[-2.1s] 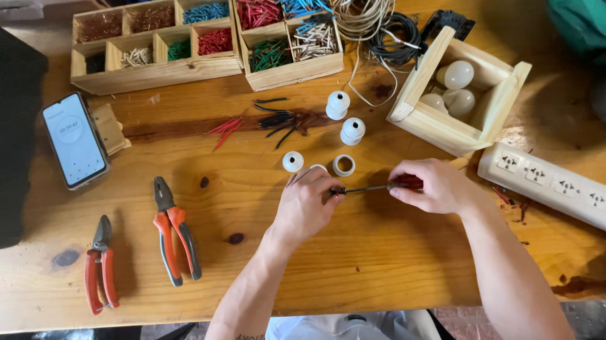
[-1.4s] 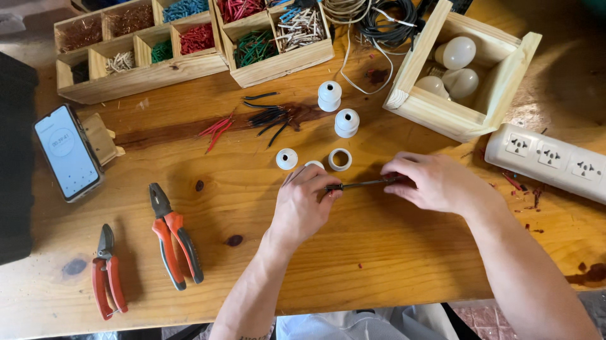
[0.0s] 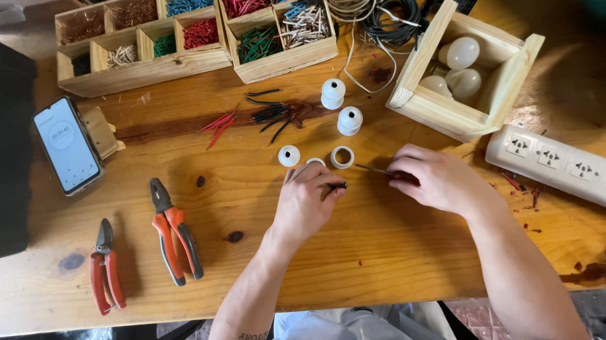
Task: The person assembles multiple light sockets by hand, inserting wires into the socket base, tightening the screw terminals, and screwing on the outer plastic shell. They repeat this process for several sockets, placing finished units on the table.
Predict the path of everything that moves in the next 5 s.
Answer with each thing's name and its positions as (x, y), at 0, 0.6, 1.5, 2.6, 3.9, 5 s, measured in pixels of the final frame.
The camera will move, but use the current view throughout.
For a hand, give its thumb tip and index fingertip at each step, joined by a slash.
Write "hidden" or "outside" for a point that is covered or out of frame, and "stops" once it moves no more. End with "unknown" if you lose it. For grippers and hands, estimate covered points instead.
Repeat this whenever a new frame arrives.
red-handled screwdriver: (386, 172) (403, 180) (430, 193) (430, 193) (430, 193) (400, 177)
black socket core: (330, 187) (339, 193) (351, 201) (351, 201) (351, 201) (346, 198)
short black wire: (340, 185) (348, 178) (361, 167) (335, 167) (266, 130) hidden
short red wire: hidden hidden (354, 208) (354, 208) (354, 208) (370, 189)
left hand: (341, 191)/(343, 184) (345, 199)/(339, 182) (340, 183)/(342, 175) (311, 165)/(309, 163) (259, 141)/(255, 141) (345, 207)/(357, 182)
right hand: (395, 185)/(394, 173) (346, 204)/(342, 194) (353, 169)/(359, 160) (357, 168)/(355, 166) (363, 168)/(358, 168) (410, 188)/(417, 176)

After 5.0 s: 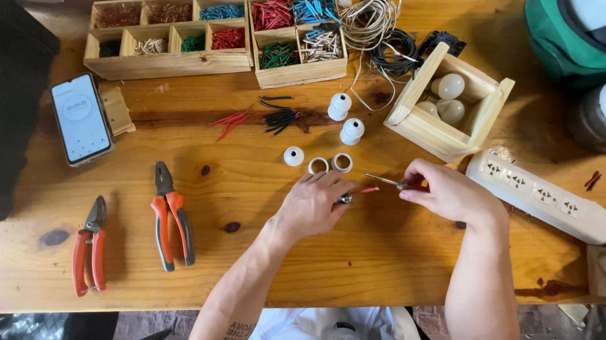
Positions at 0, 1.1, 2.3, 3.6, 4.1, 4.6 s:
red-handled screwdriver: (396, 183) (384, 193) (363, 188) (360, 189) hidden hidden
short red wire: (369, 190) (351, 187) stops
left hand: (345, 206)/(358, 182) (339, 196)/(341, 189) (338, 198)/(335, 193) (336, 198)/(335, 193) (336, 200)/(337, 192) (344, 207)/(341, 186)
right hand: (403, 195)/(409, 186) (392, 205)/(398, 195) (372, 193)/(378, 201) (367, 198)/(368, 192) (349, 194)/(352, 181) (355, 181)/(363, 173)

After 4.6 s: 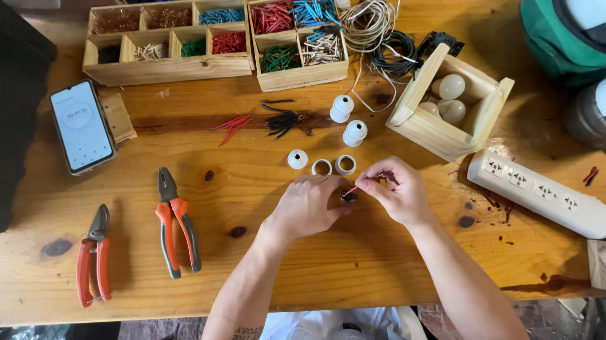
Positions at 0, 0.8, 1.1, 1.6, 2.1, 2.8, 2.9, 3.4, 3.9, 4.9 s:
short red wire: (354, 189) (351, 179) (369, 164) (356, 172) (355, 173) (348, 174) stops
left hand: (349, 209)/(345, 187) (337, 186)/(334, 184) (319, 166)/(321, 170) (338, 173)/(337, 172) (337, 172)/(334, 171) (339, 174)/(335, 172) (337, 173)/(333, 171) (330, 169)/(333, 165) (340, 173)/(337, 172) (338, 174)/(337, 172)
right hand: (359, 183)/(367, 174) (366, 180)/(371, 177) (383, 168)/(387, 167) (374, 174)/(376, 172) (372, 177)/(376, 172) (361, 179)/(359, 177) (360, 181)/(359, 179) (365, 171)/(366, 188) (362, 178)/(362, 186) (362, 180)/(359, 179)

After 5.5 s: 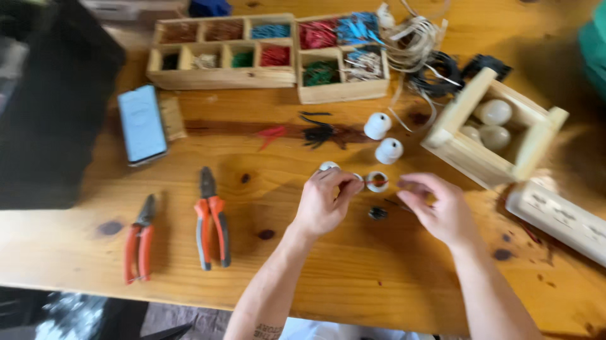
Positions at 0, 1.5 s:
left hand: (357, 183)/(354, 184) (298, 125)/(317, 113)
right hand: (400, 195)/(399, 184) (413, 194)/(409, 191)

